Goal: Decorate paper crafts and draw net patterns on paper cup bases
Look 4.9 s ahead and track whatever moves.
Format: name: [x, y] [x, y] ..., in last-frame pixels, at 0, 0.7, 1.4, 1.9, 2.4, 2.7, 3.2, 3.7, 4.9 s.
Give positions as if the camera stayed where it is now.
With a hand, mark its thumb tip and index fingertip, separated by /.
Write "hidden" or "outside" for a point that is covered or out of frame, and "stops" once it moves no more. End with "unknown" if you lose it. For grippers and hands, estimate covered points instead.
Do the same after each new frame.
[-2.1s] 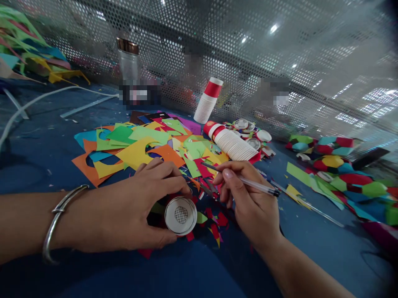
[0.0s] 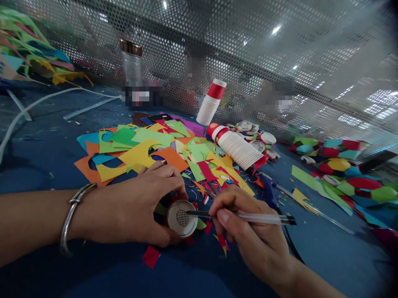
clear pen with black tip: [240, 217] [247, 224] [231, 225] [233, 217] [233, 219] [226, 215] [236, 197] [234, 201] [230, 202]
right hand: [218, 206]/[211, 217] [223, 210]/[213, 220] [207, 217]/[198, 225] [212, 209]/[205, 221] [214, 213]/[206, 225] [210, 212]/[206, 222] [217, 188]/[215, 203] [213, 191]/[211, 211] [201, 193]/[206, 218]

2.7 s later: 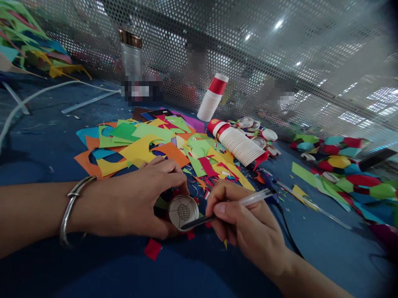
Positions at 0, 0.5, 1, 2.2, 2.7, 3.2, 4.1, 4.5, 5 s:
clear pen with black tip: [228, 209] [237, 193] [236, 196] [232, 196] [239, 192] [236, 194] [240, 197] [233, 198] [231, 198]
right hand: [212, 207]/[207, 216] [219, 183]/[216, 198] [215, 186]/[213, 206] [203, 188]/[207, 212] [208, 183]/[211, 208] [206, 186]/[210, 209] [209, 188]/[208, 206] [204, 189]/[203, 206] [201, 190]/[200, 202]

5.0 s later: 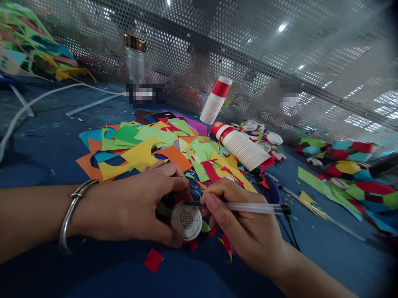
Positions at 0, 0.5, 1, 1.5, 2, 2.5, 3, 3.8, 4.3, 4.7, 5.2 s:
clear pen with black tip: [238, 207] [240, 214] [240, 211] [244, 216] [243, 216] [243, 213] [244, 216] [245, 217] [245, 216] [245, 213] [245, 216]
right hand: [205, 198]/[203, 209] [208, 203]/[204, 217] [209, 200]/[206, 214] [212, 204]/[206, 216] [210, 203]/[206, 217] [211, 199]/[206, 212] [211, 203]/[206, 217] [212, 206]/[207, 218] [213, 203]/[208, 217] [214, 198]/[210, 214] [213, 204]/[207, 218]

